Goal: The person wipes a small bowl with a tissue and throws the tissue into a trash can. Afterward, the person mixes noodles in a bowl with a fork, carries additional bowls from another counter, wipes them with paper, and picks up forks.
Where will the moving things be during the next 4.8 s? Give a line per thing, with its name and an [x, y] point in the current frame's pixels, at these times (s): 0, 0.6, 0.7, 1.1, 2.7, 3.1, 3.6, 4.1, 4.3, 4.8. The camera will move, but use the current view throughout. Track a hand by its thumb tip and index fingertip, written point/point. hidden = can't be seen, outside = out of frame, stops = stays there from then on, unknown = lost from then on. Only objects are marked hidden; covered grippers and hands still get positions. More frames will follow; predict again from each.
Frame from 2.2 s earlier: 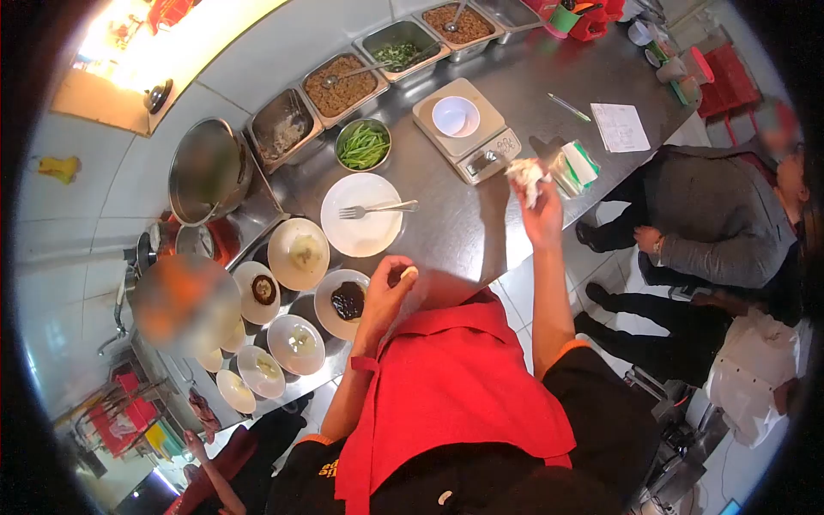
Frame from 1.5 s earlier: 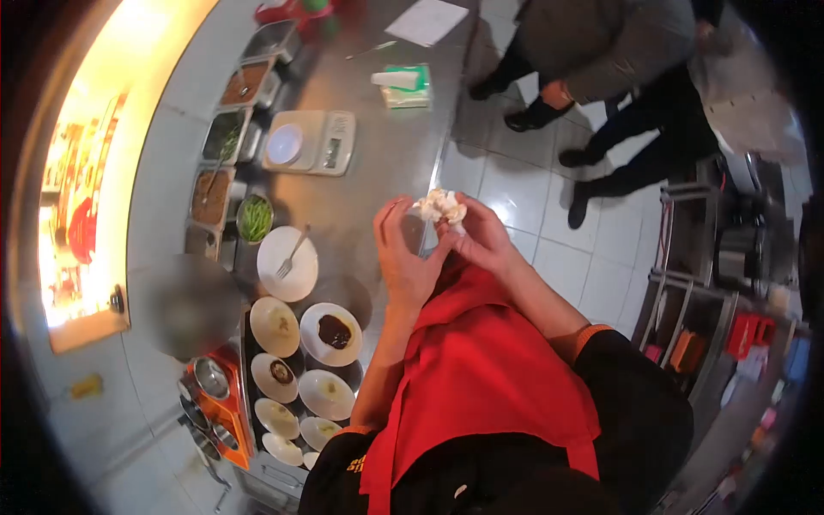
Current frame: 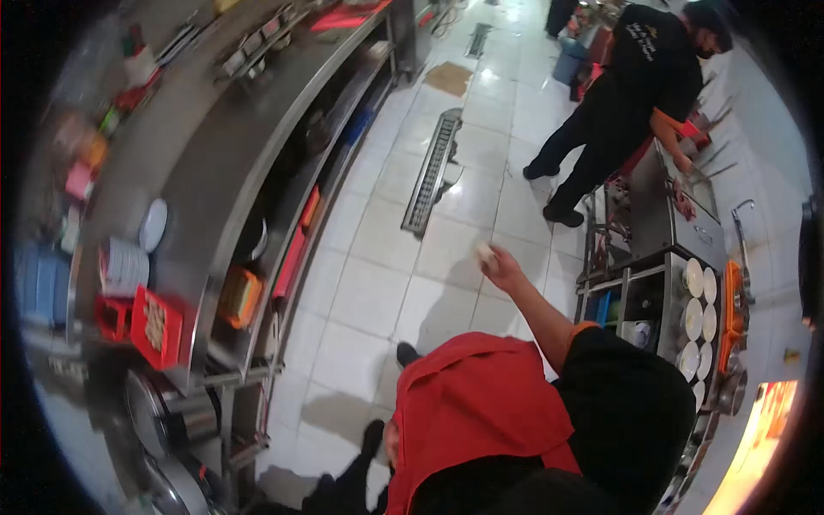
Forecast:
crumpled stained tissue: [484, 255] [526, 296] [526, 277] [503, 106] [552, 47] [567, 47] [583, 32] [578, 43] stops
left hand: [401, 431]/[391, 430] [363, 178]/[361, 181] [368, 180]/[366, 182] [333, 163]/[336, 173] [492, 14]/[491, 16] [524, 8]/[523, 10] [525, 11]/[524, 14] [522, 1]/[520, 3] stops
right hand: [489, 245]/[481, 246] [533, 288]/[531, 289] [532, 268]/[529, 269] [502, 101]/[505, 107] [555, 46]/[554, 48] [568, 45]/[568, 49] [584, 31]/[585, 34] [579, 42]/[580, 44] stops

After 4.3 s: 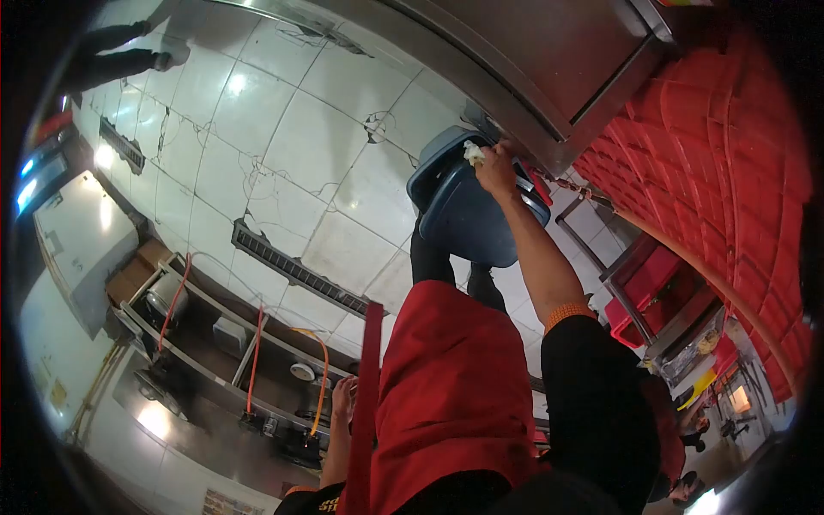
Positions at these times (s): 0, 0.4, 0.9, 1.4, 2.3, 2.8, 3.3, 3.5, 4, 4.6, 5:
left hand: [348, 379]/[352, 375] [333, 370]/[337, 367] [336, 285]/[343, 276] [463, 237]/[465, 224] [563, 365]/[563, 362] [546, 443]/[545, 439] [560, 419]/[560, 417] [562, 424]/[562, 421] [554, 463]/[554, 460] [557, 442]/[556, 440] [559, 444]/[558, 440]
right hand: [479, 159]/[483, 148] [474, 158]/[478, 154] [576, 270]/[555, 253] [476, 380]/[470, 379] [446, 431]/[447, 427] [455, 420]/[456, 417] [493, 456]/[493, 454] [507, 465]/[507, 463] [505, 469]/[504, 467] [519, 499]/[519, 499] outside

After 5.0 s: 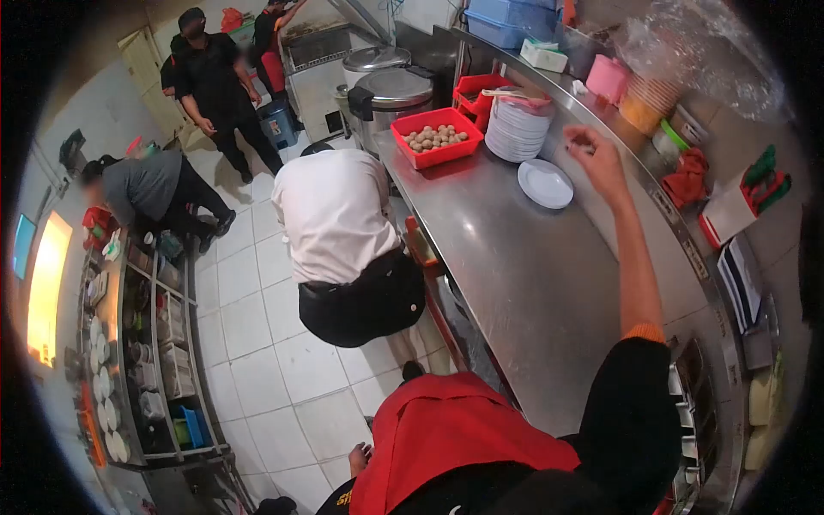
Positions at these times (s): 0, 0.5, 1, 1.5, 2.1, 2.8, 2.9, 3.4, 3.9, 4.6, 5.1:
clean white tissue: [546, 45] [546, 45] [546, 45] [546, 45] [546, 45] [552, 35] [565, 16] [577, 34] [359, 311] [359, 319] [374, 337]
left hand: [361, 442]/[364, 441] [348, 431]/[353, 431] [376, 433]/[379, 434] [368, 436]/[371, 436] [382, 431]/[385, 432] [375, 428]/[382, 429] [375, 431]/[382, 432] [367, 425]/[377, 428] [326, 316]/[351, 293] [371, 323]/[361, 312] [330, 323]/[307, 307]
right hand: [570, 148]/[567, 134] [560, 47]/[559, 39] [547, 44]/[543, 38] [534, 34]/[540, 29] [608, 86]/[616, 80] [565, 22]/[567, 20] [580, 9]/[587, 9] [558, 16]/[564, 9] [382, 298]/[374, 294] [368, 324]/[351, 316] [370, 344]/[359, 340]

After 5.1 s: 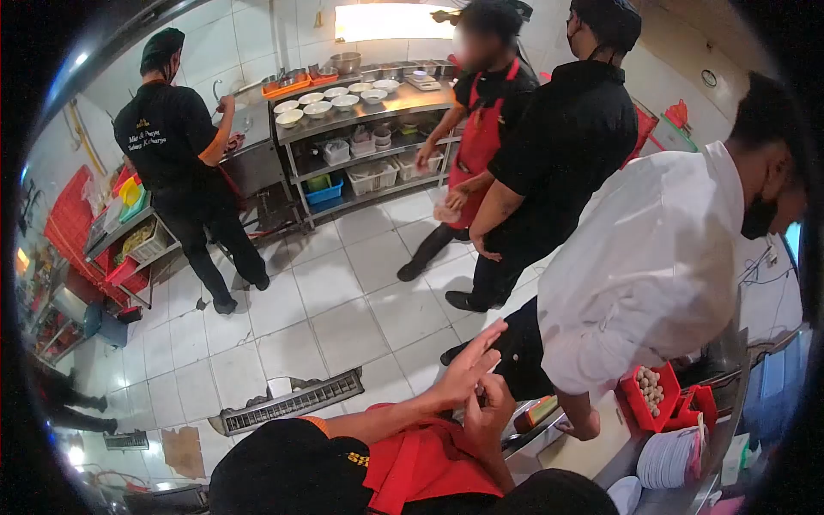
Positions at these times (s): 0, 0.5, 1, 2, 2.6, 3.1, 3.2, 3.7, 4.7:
clean white tissue: [483, 390] [517, 357] [497, 379] [483, 376] [494, 383] [486, 336] [489, 331] [483, 323] [353, 274]
left hand: [496, 353]/[501, 325] [516, 381]/[530, 358] [492, 363]/[507, 400] [485, 383]/[489, 363] [494, 395]/[501, 379] [485, 348]/[485, 339] [484, 341]/[484, 335] [475, 321]/[473, 322] [345, 279]/[359, 272]
right hand: [476, 387]/[479, 378] [514, 372]/[520, 360] [484, 389]/[488, 374] [487, 388]/[490, 374] [498, 389]/[506, 382] [499, 360]/[507, 348] [492, 355]/[501, 340] [479, 332]/[486, 320] [354, 282]/[349, 257]

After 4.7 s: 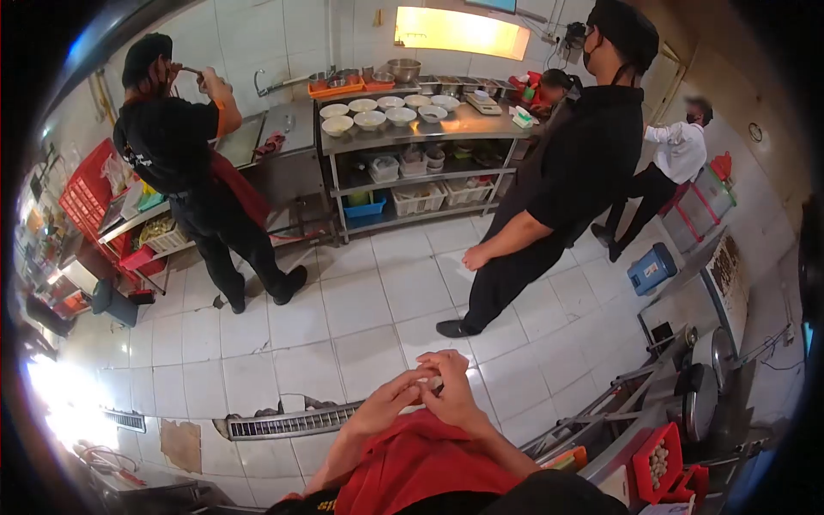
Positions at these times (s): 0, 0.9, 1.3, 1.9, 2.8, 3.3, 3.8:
clean white tissue: [426, 381] [454, 231] [444, 202] [423, 132] [450, 108] [458, 109] [424, 142]
left hand: [416, 386]/[432, 375] [456, 230]/[454, 223] [445, 202]/[443, 199] [423, 134]/[424, 137] [449, 112]/[447, 112] [455, 116]/[456, 117] [424, 137]/[426, 142]
right hand: [425, 385]/[424, 360] [457, 237]/[458, 224] [448, 203]/[449, 194] [425, 132]/[424, 125] [452, 107]/[450, 100] [462, 105]/[461, 100] [486, 30]/[480, 33]

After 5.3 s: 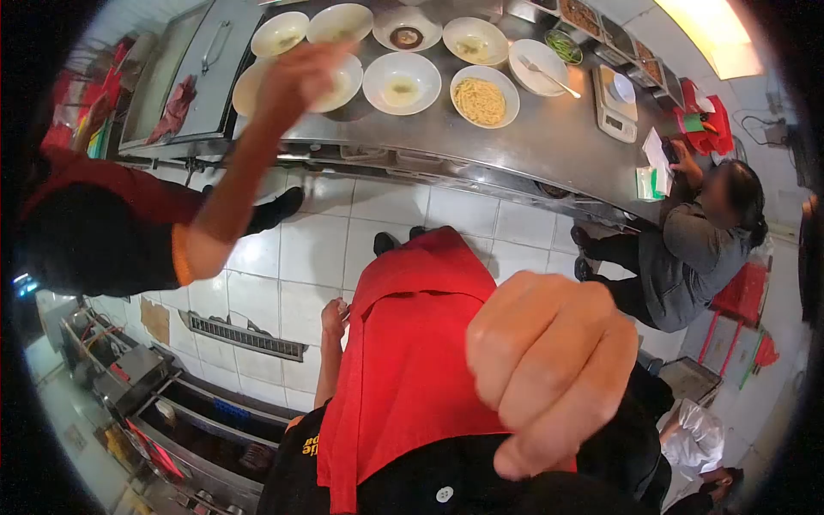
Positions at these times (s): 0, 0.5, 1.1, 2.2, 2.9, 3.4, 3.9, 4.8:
clean white tissue: [345, 313] [341, 299] hidden hidden [400, 270] [401, 271] [398, 258] [400, 265]
metal fork: [548, 77] [541, 70] hidden hidden [507, 92] [519, 81] [528, 68] [525, 63]
portion of yellow noodles: [482, 100] [482, 100] [482, 100] [482, 100] [477, 101] [480, 94] [481, 85] [483, 83]
left hand: [352, 214]/[354, 210] [337, 297]/[343, 296] [402, 292]/[406, 289] [407, 271]/[405, 275] [397, 264]/[395, 261] [399, 265]/[398, 260] [395, 252]/[394, 248] [394, 260]/[394, 258]
right hand: [535, 475]/[524, 448] [551, 77]/[553, 65] [551, 74]/[557, 76] [563, 59]/[560, 50] [520, 85]/[520, 85] [531, 73]/[531, 72] [543, 60]/[545, 58] [544, 56]/[546, 55]

